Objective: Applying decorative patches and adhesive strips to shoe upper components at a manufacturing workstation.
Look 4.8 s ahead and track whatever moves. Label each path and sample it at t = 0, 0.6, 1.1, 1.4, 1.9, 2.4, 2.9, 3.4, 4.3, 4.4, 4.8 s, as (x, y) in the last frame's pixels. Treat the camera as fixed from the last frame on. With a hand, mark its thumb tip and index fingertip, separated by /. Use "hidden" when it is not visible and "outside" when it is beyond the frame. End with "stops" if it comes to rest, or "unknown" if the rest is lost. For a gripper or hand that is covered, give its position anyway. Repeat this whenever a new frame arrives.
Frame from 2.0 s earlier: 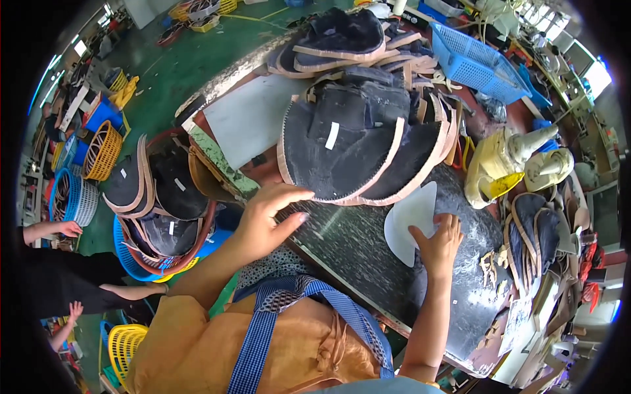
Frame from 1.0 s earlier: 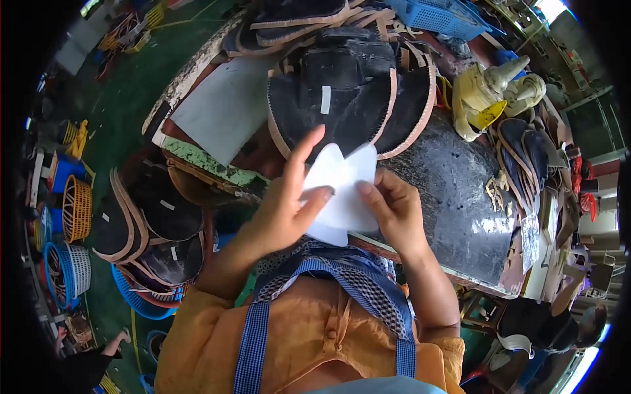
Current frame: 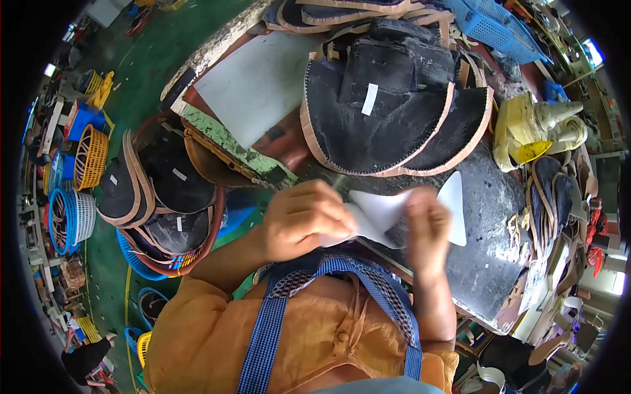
white crescent patch: (357, 227) (363, 152) (349, 137) (363, 140) (358, 142) stops
white crescent patch: (383, 208) (448, 226) stops
adhesive strip with tan backing: hidden hidden hidden hidden hidden hidden hidden hidden (264, 226) (262, 225) (274, 237)
left hand: (346, 234)/(341, 233) (338, 131)/(327, 114) (316, 163)/(329, 156) (288, 257)/(294, 250) (268, 234)/(269, 227) (292, 202)/(292, 202) (323, 169)/(325, 169) (300, 175)/(302, 177) (256, 258)/(258, 256) (256, 258)/(259, 256) (258, 263)/(261, 264)
right hand: (412, 194)/(402, 204) (392, 155)/(405, 138) (348, 179)/(346, 161) (373, 166)/(368, 147) (362, 226)/(354, 209) (385, 245)/(383, 235) (377, 236)/(375, 223) (373, 236)/(375, 222) (297, 188)/(300, 184) (276, 207)/(277, 211) (276, 186)/(275, 188)

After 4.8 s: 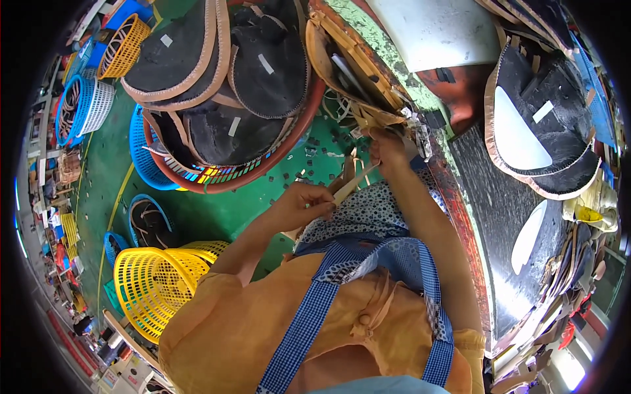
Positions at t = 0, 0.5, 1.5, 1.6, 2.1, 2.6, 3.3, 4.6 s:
white crescent patch: (517, 135) (517, 135) (517, 135) (517, 135) (517, 135) (517, 135) (517, 135) (503, 154)
adhesive strip with tan backing: (353, 183) (269, 129) (528, 184) (541, 200) (548, 238) (560, 222) (575, 231) (607, 216)
black shoe upper with tan trim: (540, 116) (540, 116) (540, 116) (540, 116) (540, 116) (540, 116) (540, 116) (548, 140)
left hand: (332, 209)/(333, 210) (158, 130)/(165, 126) (475, 220)/(491, 206) (514, 220)/(526, 190) (552, 218)/(579, 221) (547, 212)/(564, 213) (595, 231)/(587, 208) (563, 112)/(579, 97)
right hand: (370, 128)/(365, 129) (352, 153)/(352, 140) (515, 202)/(512, 187) (520, 217)/(524, 206) (558, 223)/(564, 225) (560, 237)/(561, 234) (586, 219)/(564, 214) (607, 227)/(604, 225)

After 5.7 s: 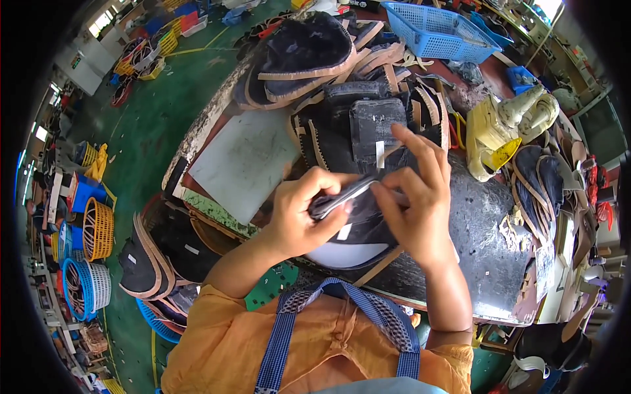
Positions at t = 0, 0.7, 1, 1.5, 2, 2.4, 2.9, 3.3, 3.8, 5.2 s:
white crescent patch: (347, 255) (249, 188) (249, 188) (249, 188) (249, 188) (249, 188) hidden hidden hidden hidden
adhesive strip with tan backing: (380, 177) (410, 161) (387, 129) (425, 132) (425, 217) (414, 217) (361, 140) (383, 140) (457, 113) (375, 148)
black shoe upper with tan trim: (353, 225) (250, 161) (250, 161) (250, 161) (250, 161) (250, 161) hidden hidden hidden hidden
black shoe upper with tan trim: (365, 148) (378, 175) (379, 175) (384, 174) (379, 212) (222, 166) (243, 144) (243, 144) (243, 144) hidden
black shoe upper with tan trim: hidden hidden hidden hidden (356, 165) (356, 165) (356, 179) (357, 173) (376, 192) (244, 145)
black shoe upper with tan trim: hidden hidden hidden hidden hidden hidden hidden hidden (352, 135) (362, 204)
left hand: (344, 202)/(332, 192) (366, 134)/(367, 108) (375, 138)/(374, 118) (366, 144)/(358, 125) (359, 245)/(356, 240) (188, 121)/(174, 103) (353, 150)/(349, 129) (346, 138)/(341, 127) (361, 188)/(343, 180) (370, 159)/(373, 134)
right hand: (386, 185)/(397, 179) (401, 134)/(402, 128) (391, 131)/(393, 123) (419, 128)/(441, 115) (405, 149)/(406, 157) (434, 132)/(430, 141) (372, 144)/(372, 139) (387, 146)/(402, 133) (444, 117)/(444, 123) (385, 154)/(391, 148)

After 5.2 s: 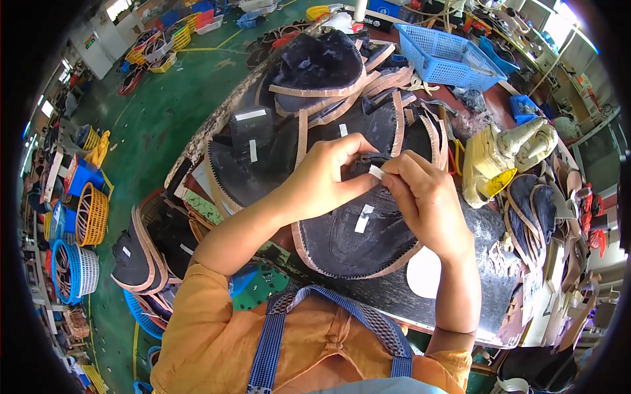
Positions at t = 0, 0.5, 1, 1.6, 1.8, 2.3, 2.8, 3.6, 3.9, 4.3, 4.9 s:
adhesive strip with tan backing: (378, 173) (397, 174) (413, 147) (481, 236) (420, 194) (419, 204) (387, 176) (410, 166) (472, 227) (423, 238) (440, 288)
black shoe upper with tan trim: (360, 225) (357, 211) (327, 226) (248, 165) (248, 165) (248, 165) (248, 165) (248, 165) hidden hidden hidden
black shoe upper with tan trim: (350, 128) (350, 128) (350, 128) (354, 138) (374, 207) (377, 214) (367, 229) (373, 218) (272, 156) (260, 160) (260, 160)
black shoe upper with tan trim: hidden hidden hidden (408, 168) (409, 261) (377, 272) stops
left hand: (371, 182)/(376, 159) (341, 170)/(343, 161) (292, 179)/(282, 168) (360, 175)/(373, 150) (373, 248)/(389, 220) (362, 185)/(362, 171) (370, 187)/(387, 159) (376, 194)/(371, 178) (268, 108)/(261, 69) (407, 218)/(413, 208) (382, 250)/(388, 234)
right hand: (386, 180)/(392, 175) (401, 180)/(427, 167) (425, 171)/(429, 177) (518, 186)/(507, 193) (431, 194)/(428, 197) (421, 207)/(421, 204) (392, 183)/(397, 180) (415, 171)/(428, 167) (481, 183)/(471, 178) (413, 221)/(416, 219) (462, 253)/(446, 261)

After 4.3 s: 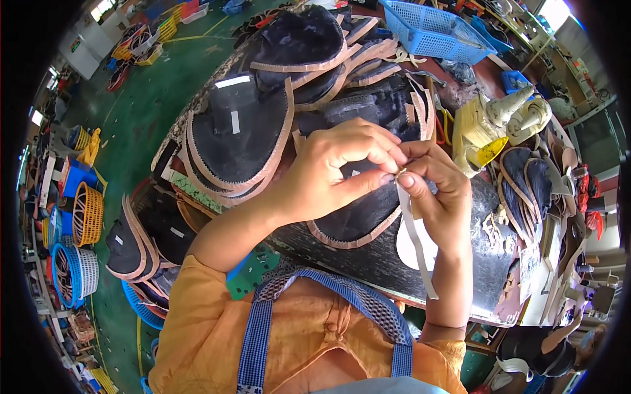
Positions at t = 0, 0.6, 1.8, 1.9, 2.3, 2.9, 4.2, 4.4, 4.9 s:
adhesive strip with tan backing: (405, 197) (427, 251) (403, 153) (402, 153) (406, 195) (397, 162) (387, 144) (389, 139) (414, 222)
black shoe upper with tan trim: (357, 209) (357, 209) (352, 199) (353, 202) (341, 233) (239, 121) stops
black shoe upper with tan trim: hidden hidden hidden hidden (327, 152) (337, 174) (352, 185) (354, 187) (345, 205)
left hand: (386, 176)/(391, 164) (365, 215)/(370, 197) (340, 151)/(338, 144) (347, 160)/(341, 152) (349, 218)/(346, 208) (326, 149)/(330, 124) (342, 144)/(343, 132) (347, 158)/(341, 144) (335, 217)/(335, 215)
right hand: (393, 179)/(396, 177) (448, 211)/(432, 222) (400, 160)/(424, 157) (395, 157)/(416, 153) (395, 148)/(389, 155) (402, 159)/(406, 153) (396, 150)/(417, 141) (393, 145)/(419, 133) (385, 157)/(388, 166)

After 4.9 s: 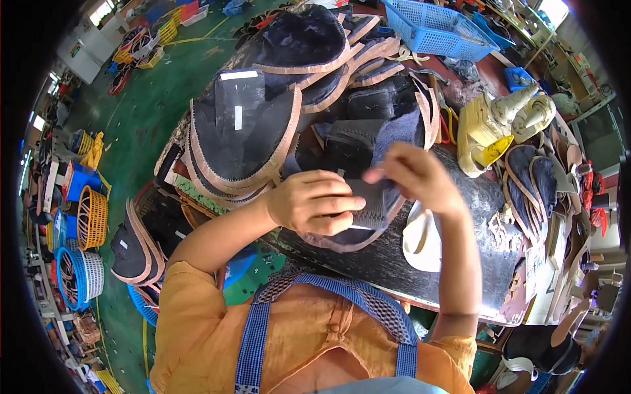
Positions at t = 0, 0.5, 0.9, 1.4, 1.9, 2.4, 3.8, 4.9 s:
adhesive strip with tan backing: (422, 225) (395, 149) (427, 195) (399, 146) (423, 137) (441, 202) (425, 125) (412, 133)
black shoe upper with tan trim: (353, 209) (259, 109) (261, 120) (261, 120) (261, 120) hidden hidden hidden
black shoe upper with tan trim: (353, 153) (353, 153) (369, 174) (375, 190) (380, 197) (243, 112) stops
black shoe upper with tan trim: hidden hidden hidden hidden (386, 118) (386, 118) (392, 167) (387, 182)
left hand: (343, 220)/(342, 219) (304, 132)/(308, 97) (365, 144)/(370, 120) (379, 148)/(377, 133) (386, 174)/(379, 160) (242, 62)/(236, 40) (375, 123)/(374, 117) (369, 126)/(376, 121)
right hand: (393, 159)/(395, 168) (434, 153)/(432, 154) (452, 200)/(448, 197) (410, 153)/(417, 152) (440, 144)/(448, 143) (461, 158)/(451, 157) (427, 127)/(431, 128) (448, 145)/(454, 149)

